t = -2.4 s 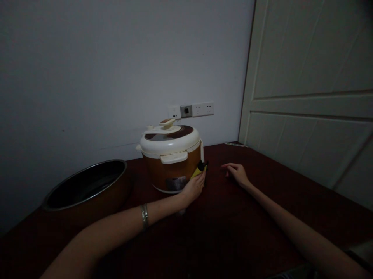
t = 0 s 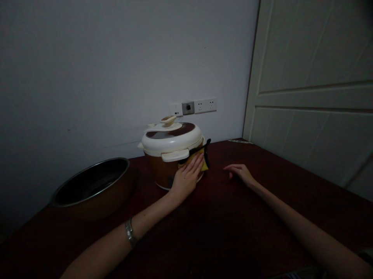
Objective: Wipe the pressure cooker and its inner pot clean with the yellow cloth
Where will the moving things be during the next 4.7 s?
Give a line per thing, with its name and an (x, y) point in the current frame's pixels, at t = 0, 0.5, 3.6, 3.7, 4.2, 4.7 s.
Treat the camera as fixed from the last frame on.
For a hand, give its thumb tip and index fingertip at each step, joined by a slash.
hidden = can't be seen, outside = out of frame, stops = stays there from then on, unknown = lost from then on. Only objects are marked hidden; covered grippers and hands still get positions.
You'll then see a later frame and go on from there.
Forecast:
yellow cloth with black trim: (198, 158) (202, 170) (142, 157) (146, 145) (158, 140) (167, 135)
left hand: (196, 175)/(205, 162) (203, 182)/(210, 173) (151, 154)/(148, 147) (159, 150)/(151, 138) (170, 159)/(170, 139) (183, 152)/(187, 137)

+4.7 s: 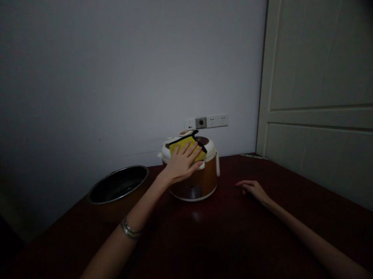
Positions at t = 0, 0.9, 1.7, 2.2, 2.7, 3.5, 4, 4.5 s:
yellow cloth with black trim: (186, 147) (200, 191) (211, 171) (216, 175) (202, 186) (172, 172) (175, 184) (178, 196)
left hand: (201, 163)/(203, 149) (205, 220)/(213, 200) (217, 190)/(218, 174) (228, 192)/(221, 177) (205, 200)/(213, 188) (178, 187)/(179, 173) unknown

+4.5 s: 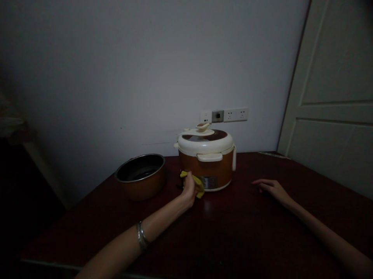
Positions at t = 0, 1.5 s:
yellow cloth with black trim: (193, 184) (162, 146)
left hand: (190, 172)/(196, 172) (156, 139)/(159, 140)

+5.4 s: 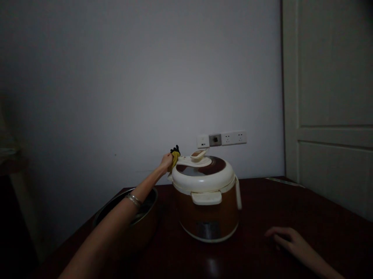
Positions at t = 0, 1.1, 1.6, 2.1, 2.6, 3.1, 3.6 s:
yellow cloth with black trim: (175, 157) (189, 170) (221, 165) (208, 177) (207, 200) (224, 196) (221, 265)
left hand: (174, 154)/(177, 157) (197, 181)/(203, 170) (236, 184)/(238, 178) (209, 192)/(220, 183) (204, 216)/(219, 217) (231, 217)/(230, 210) outside

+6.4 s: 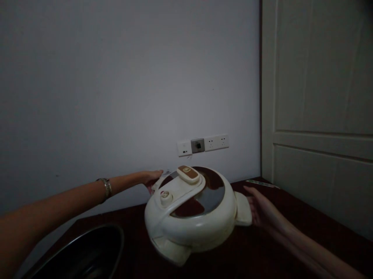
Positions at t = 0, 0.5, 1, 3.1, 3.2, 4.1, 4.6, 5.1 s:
yellow cloth with black trim: hidden hidden hidden (244, 235) (243, 233) (234, 213) (228, 199) (231, 194)
left hand: (166, 171)/(165, 187) (155, 176)/(157, 199) unknown
right hand: (242, 194)/(237, 208) (225, 177)/(222, 181) (221, 176)/(222, 178) (253, 231)/(240, 225) unknown

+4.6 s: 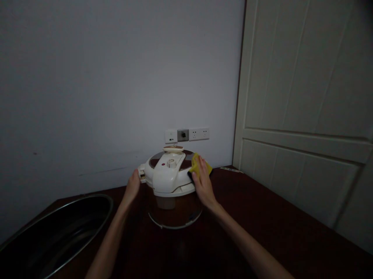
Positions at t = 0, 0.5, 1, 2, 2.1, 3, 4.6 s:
yellow cloth with black trim: (199, 166) (202, 164) (188, 150) (192, 162) (186, 166) (160, 168) (163, 149)
right hand: (192, 173)/(193, 158) (197, 168)/(198, 156) (186, 149)/(183, 151) (180, 161)/(178, 157) (176, 169)/(174, 158) (148, 181)/(148, 169) (161, 155)/(163, 150)

